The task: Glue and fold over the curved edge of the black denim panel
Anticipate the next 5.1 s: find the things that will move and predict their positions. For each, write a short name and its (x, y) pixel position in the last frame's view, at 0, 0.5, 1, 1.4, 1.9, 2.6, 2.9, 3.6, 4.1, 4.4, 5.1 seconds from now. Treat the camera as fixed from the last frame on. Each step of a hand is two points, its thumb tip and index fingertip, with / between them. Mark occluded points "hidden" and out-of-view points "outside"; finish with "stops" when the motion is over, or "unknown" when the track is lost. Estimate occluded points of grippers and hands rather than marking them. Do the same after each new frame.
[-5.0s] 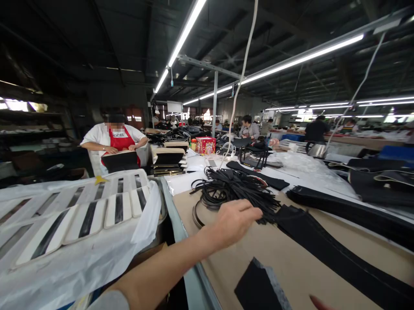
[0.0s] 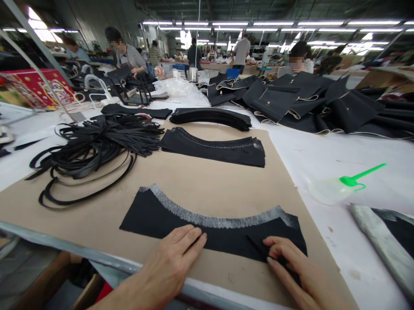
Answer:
thin black strip: (272, 261) (249, 277) (216, 299) (209, 287) (218, 259) (211, 227) stops
left hand: (187, 251)/(208, 238) (202, 270)/(217, 253) (168, 269)/(162, 290) (198, 286)/(203, 305) (194, 250)/(195, 258) (193, 216)/(189, 221) stops

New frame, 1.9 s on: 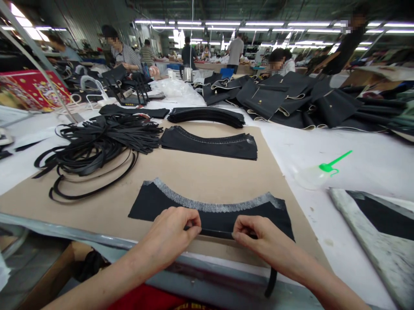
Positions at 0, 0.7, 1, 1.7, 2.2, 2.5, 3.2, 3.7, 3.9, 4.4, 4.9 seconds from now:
curved black denim panel: (213, 221) (213, 221) (210, 220) (209, 220) (210, 221) (210, 221) (209, 219) (208, 219) (210, 218) (196, 213) (194, 214)
thin black strip: (217, 233) (210, 210) (209, 209) (209, 210) (210, 209) (210, 209) (209, 209) (209, 209) (212, 209) (203, 208) (201, 208)
left hand: (197, 227)/(198, 234) (194, 201)/(191, 206) (194, 201)/(191, 207) (194, 202)/(190, 208) (196, 203)/(192, 208) (196, 203)/(192, 208) (195, 202)/(191, 208) (194, 203)/(193, 202) (195, 201)/(206, 198) (206, 225)/(229, 213) (209, 221)/(232, 211)
right hand: (236, 234)/(240, 243) (230, 206)/(233, 215) (228, 205)/(230, 213) (227, 206)/(230, 213) (230, 206)/(232, 214) (229, 205)/(231, 213) (229, 205)/(230, 213) (227, 207)/(231, 208) (226, 208)/(230, 206) (246, 206)/(252, 211) (251, 206)/(252, 210)

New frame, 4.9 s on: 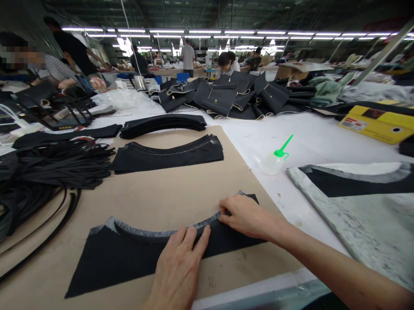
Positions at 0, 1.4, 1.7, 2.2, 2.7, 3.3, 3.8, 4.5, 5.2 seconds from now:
curved black denim panel: (165, 250) (168, 248) (168, 249) (168, 250) (168, 250) (204, 242) (187, 247) (182, 246) (180, 247)
thin black strip: (172, 239) (179, 235) (179, 235) (179, 236) (179, 235) (193, 232) (185, 233) (181, 233) (180, 234)
left hand: (184, 251)/(208, 227) (188, 250)/(211, 228) (189, 251)/(211, 227) (188, 251)/(211, 228) (190, 251)/(212, 228) (200, 247)/(202, 232) (123, 238)/(131, 232) (115, 234)/(113, 237) (123, 230)/(118, 233)
right hand: (225, 215)/(227, 219) (240, 201)/(244, 202) (241, 199)/(246, 202) (243, 199)/(246, 204) (243, 199)/(247, 200) (229, 203)/(231, 194) (184, 247)/(164, 245) (185, 250)/(163, 242) (188, 247)/(165, 243)

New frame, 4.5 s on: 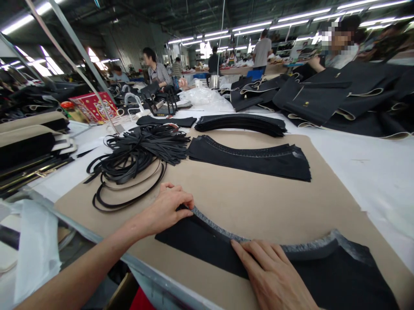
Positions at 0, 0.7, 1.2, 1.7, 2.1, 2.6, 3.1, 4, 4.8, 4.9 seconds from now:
curved black denim panel: (254, 262) (249, 261) (245, 261) (242, 258) (242, 258) (243, 259) (242, 263) (235, 259) (233, 257) (233, 257)
thin black strip: (254, 247) (250, 246) (247, 247) (245, 246) (246, 246) (245, 247) (244, 250) (237, 246) stops
left hand: (192, 212)/(190, 213) (195, 210)/(190, 210) (194, 210)/(188, 202) (184, 201)/(186, 201) (185, 202)/(185, 198) (177, 204)/(186, 205) (182, 202)/(189, 194) (181, 202)/(185, 209) (171, 201)/(185, 207) (172, 200)/(185, 207)
right hand: (253, 267)/(231, 244) (257, 266)/(232, 245) (222, 253)/(203, 225) (210, 246)/(200, 224) (210, 245)/(200, 224) (212, 245)/(199, 225) (203, 226)/(197, 213) (196, 216)/(189, 215) (197, 223)/(187, 214) (198, 223)/(186, 213)

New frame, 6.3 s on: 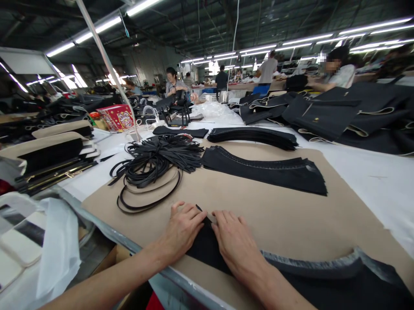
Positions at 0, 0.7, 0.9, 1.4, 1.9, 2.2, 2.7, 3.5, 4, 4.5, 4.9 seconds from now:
curved black denim panel: (267, 274) (276, 278) (276, 278) (277, 280) (279, 284) (270, 283) (270, 296) (275, 304) (281, 309) outside outside
thin black strip: (268, 262) (286, 269) (286, 268) (294, 272) (319, 278) (319, 277) (341, 301) hidden hidden hidden hidden
left hand: (201, 223)/(209, 218) (211, 226)/(222, 232) (210, 228)/(222, 233) (207, 239)/(229, 239) (208, 241)/(230, 240) (228, 250)/(246, 245) (222, 259)/(244, 257) (239, 274)/(256, 269) (252, 290)/(272, 279) (248, 282)/(272, 283) outside/(292, 300)
right hand: (216, 225)/(212, 221) (229, 236)/(223, 234) (230, 240)/(224, 238) (239, 247)/(231, 249) (258, 258)/(251, 264) (259, 258)/(251, 264) (262, 270)/(259, 273) (280, 287)/(278, 291) (282, 289)/(280, 296) (295, 304)/outside outside

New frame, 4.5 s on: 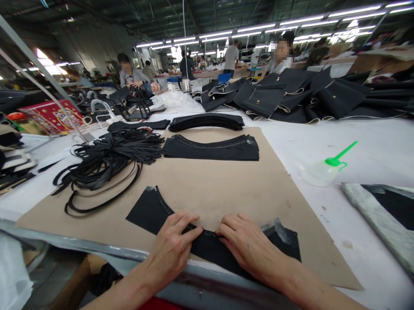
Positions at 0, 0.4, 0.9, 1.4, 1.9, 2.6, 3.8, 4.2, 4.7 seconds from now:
left hand: (189, 233)/(207, 228) (206, 250)/(219, 235) (206, 239)/(218, 236) (214, 239)/(232, 240) (221, 244)/(234, 238) (226, 254)/(241, 248) (244, 255)/(259, 247) (256, 250)/(266, 242) (261, 253)/(274, 247)
right hand: (223, 237)/(221, 242) (226, 239)/(227, 243) (229, 242)/(229, 245) (238, 241)/(235, 242) (245, 244)/(240, 242) (256, 247)/(253, 250) (275, 247)/(267, 245) (277, 245)/(271, 239) (283, 245)/(277, 245)

